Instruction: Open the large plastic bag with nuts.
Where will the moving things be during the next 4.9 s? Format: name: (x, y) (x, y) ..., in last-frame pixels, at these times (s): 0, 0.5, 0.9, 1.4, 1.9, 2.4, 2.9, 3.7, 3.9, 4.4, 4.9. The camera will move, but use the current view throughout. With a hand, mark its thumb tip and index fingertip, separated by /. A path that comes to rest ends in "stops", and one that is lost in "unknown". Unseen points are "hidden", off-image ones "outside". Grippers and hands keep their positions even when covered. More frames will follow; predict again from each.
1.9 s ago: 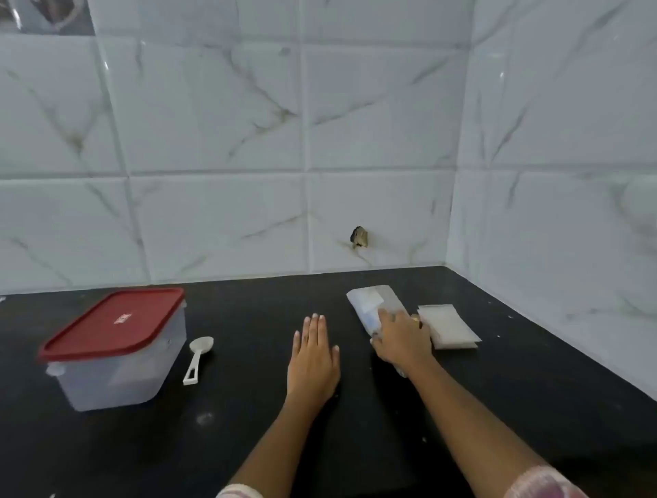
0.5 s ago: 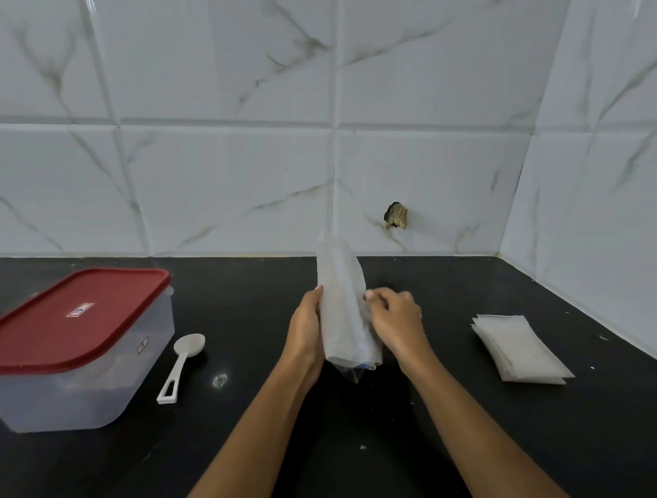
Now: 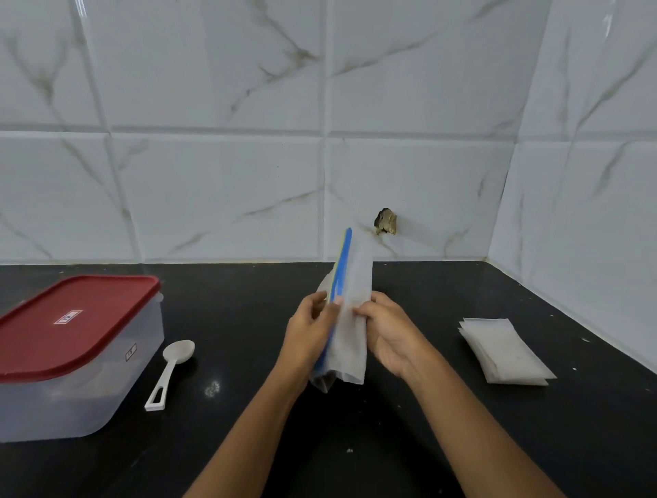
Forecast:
large zip bag of nuts: (346, 313) (344, 333) (341, 330) (345, 319) (336, 322) (327, 319) (325, 329) (324, 334) (330, 333) (331, 342) (344, 345)
left hand: (339, 297)/(328, 291) (337, 311)/(329, 313) (329, 313)/(328, 322) (302, 304)/(313, 306) (329, 301)/(340, 313) (299, 286)/(323, 307) (283, 315)/(291, 311) (303, 305)/(307, 306) (311, 303)/(317, 307) (297, 304)/(320, 306) (343, 308)/(317, 316)
right hand: (352, 307)/(345, 294) (343, 302)/(351, 321) (356, 301)/(347, 312) (389, 301)/(373, 297) (354, 284)/(331, 300) (343, 290)/(369, 269) (352, 291)/(363, 302) (345, 286)/(354, 283) (371, 290)/(359, 296) (341, 283)/(359, 287) (368, 300)/(358, 315)

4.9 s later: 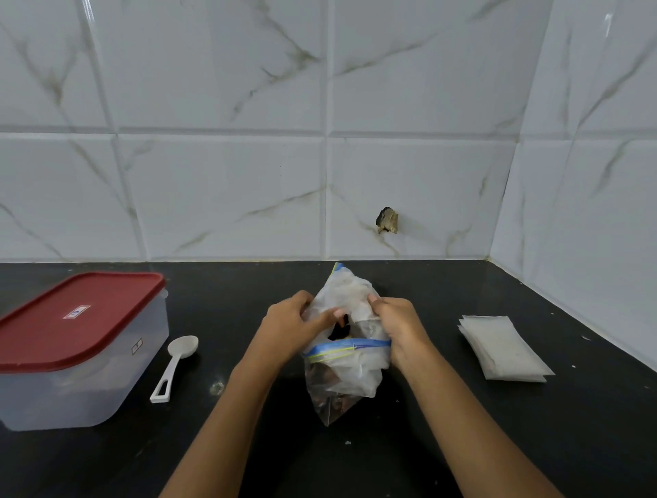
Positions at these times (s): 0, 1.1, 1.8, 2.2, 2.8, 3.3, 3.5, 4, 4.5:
large zip bag of nuts: (344, 341) (328, 323) (341, 318) (333, 310) (332, 316) (345, 328) (349, 332) (355, 341) (350, 344)
left hand: (342, 304)/(317, 313) (297, 316)/(317, 308) (336, 327)/(338, 338) (324, 343)/(327, 323) (306, 304)/(333, 310) (315, 313)/(329, 323) (316, 314)/(306, 323) (317, 307)/(310, 310) (316, 309)/(288, 295)
right hand: (367, 297)/(358, 312) (367, 320)/(358, 318) (372, 291)/(361, 297) (377, 278)/(386, 293) (376, 328)/(359, 315) (385, 311)/(379, 314) (383, 323)/(368, 323) (372, 292)/(367, 307) (379, 291)/(394, 302)

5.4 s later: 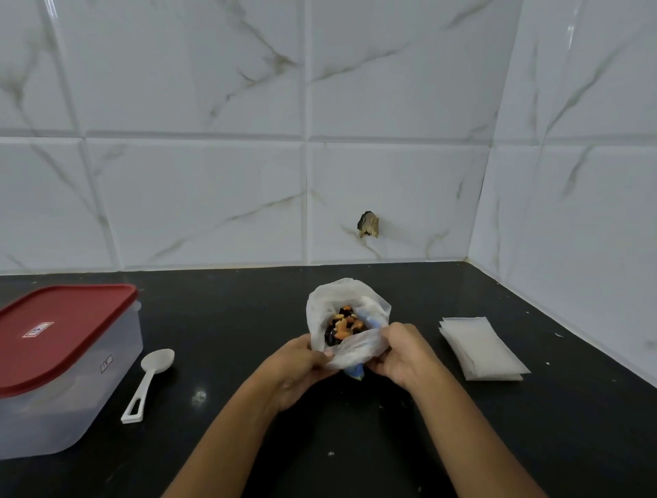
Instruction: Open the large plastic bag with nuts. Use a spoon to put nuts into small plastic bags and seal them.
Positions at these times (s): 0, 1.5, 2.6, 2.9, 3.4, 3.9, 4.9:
large zip bag of nuts: (347, 325) (374, 337) (373, 344) stops
small clear zip bag: (483, 347) (483, 347) (475, 345) (477, 340) (377, 303) (289, 336) (279, 333)
left hand: (337, 355)/(342, 342) (404, 366)/(348, 319) (467, 340)/(448, 321) (474, 335)/(445, 302) (367, 296)/(357, 266) (312, 333)/(265, 302) (296, 336)/(274, 305)
right hand: (375, 328)/(371, 327) (421, 309)/(416, 320) (478, 329)/(493, 341) (500, 320)/(497, 308) (396, 285)/(399, 271) (306, 312)/(309, 306) (286, 308)/(286, 304)

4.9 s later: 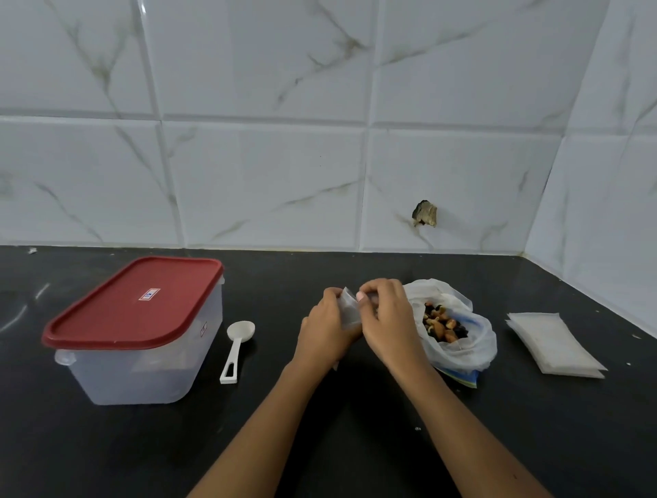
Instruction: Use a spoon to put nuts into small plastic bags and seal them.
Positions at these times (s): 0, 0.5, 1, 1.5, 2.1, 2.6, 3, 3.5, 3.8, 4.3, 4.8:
white plastic spoon: (236, 348) (252, 334) (267, 320) (413, 277) (455, 306) (451, 313) (457, 316) (455, 317) (463, 312) (444, 292) (418, 282)
small clear zip bag: (349, 313) (268, 324) (244, 323) (376, 310) (405, 338) (421, 335) (421, 335) (416, 331) (407, 325) (403, 312) (404, 314)
left hand: (369, 317)/(343, 287) (284, 292)/(247, 301) (247, 288)/(248, 306) (400, 307)/(369, 275) (431, 329)/(400, 296) (449, 335)/(416, 302) (446, 329)/(415, 301) (436, 327)/(405, 296) (430, 327)/(399, 287) (426, 316)/(406, 280) (424, 310)/(408, 284)
right hand: (361, 290)/(359, 286) (306, 321)/(300, 321) (259, 333)/(260, 321) (413, 280)/(410, 261) (464, 312)/(445, 288) (464, 310)/(442, 302) (455, 312)/(447, 313) (454, 314)/(437, 309) (471, 314)/(451, 308) (449, 295)/(432, 283) (433, 285)/(407, 262)

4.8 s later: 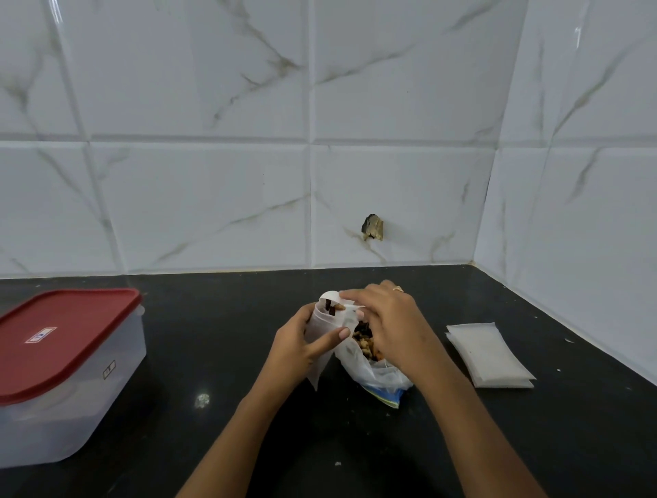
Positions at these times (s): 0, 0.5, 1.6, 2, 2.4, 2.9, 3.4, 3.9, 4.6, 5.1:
white plastic spoon: (343, 303) (354, 294) (375, 329) (378, 334) (382, 334) (398, 322) (361, 316) (338, 313) (385, 326) (380, 337)
small clear zip bag: (323, 339) (321, 338) (335, 351) (335, 352) (336, 353) (331, 343) (333, 342) (334, 340) (325, 345) (333, 349)
left hand: (350, 332)/(338, 304) (348, 327)/(332, 300) (354, 324)/(337, 308) (355, 327)/(341, 307) (356, 328)/(343, 309) (355, 332)/(339, 299) (359, 339)/(342, 307) (359, 341)/(335, 301) (344, 328)/(324, 306) (356, 332)/(335, 312)
right hand: (360, 305)/(335, 282) (371, 294)/(355, 288) (389, 329)/(374, 321) (393, 333)/(374, 328) (390, 331)/(378, 328) (410, 323)/(393, 320) (372, 317)/(356, 310) (362, 315)/(336, 313) (398, 321)/(381, 312) (397, 326)/(377, 325)

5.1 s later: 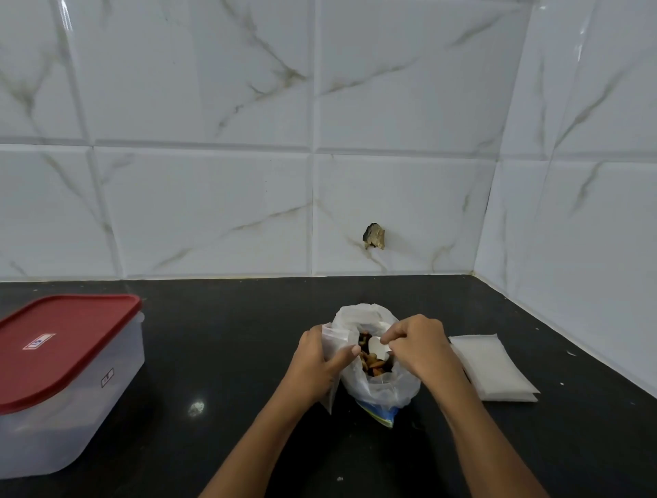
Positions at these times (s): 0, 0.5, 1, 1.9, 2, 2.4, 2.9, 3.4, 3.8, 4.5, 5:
white plastic spoon: (383, 348) (376, 346) (385, 347) (338, 320) (334, 315) (334, 307) (380, 335) (393, 347) (400, 350) hidden hidden
small clear zip bag: (335, 359) (336, 363) (338, 365) (327, 347) (327, 345) (328, 343) (328, 345) (351, 358) (356, 361) (339, 358) (318, 362)
left hand: (359, 342)/(337, 322) (358, 341)/(338, 320) (358, 339)/(336, 320) (359, 341)/(332, 311) (363, 340)/(331, 310) (365, 340)/(333, 309) (354, 340)/(324, 307) (376, 346)/(351, 317) (381, 350)/(356, 319) (337, 335)/(331, 319) (305, 328)/(309, 327)
right hand: (400, 336)/(379, 335) (394, 337)/(374, 334) (391, 350)/(375, 343) (357, 317)/(336, 309) (362, 318)/(335, 310) (355, 333)/(337, 322) (387, 335)/(380, 319) (406, 348)/(401, 342) (402, 339)/(405, 343) (356, 318)/(354, 324) (331, 336)/(334, 320)

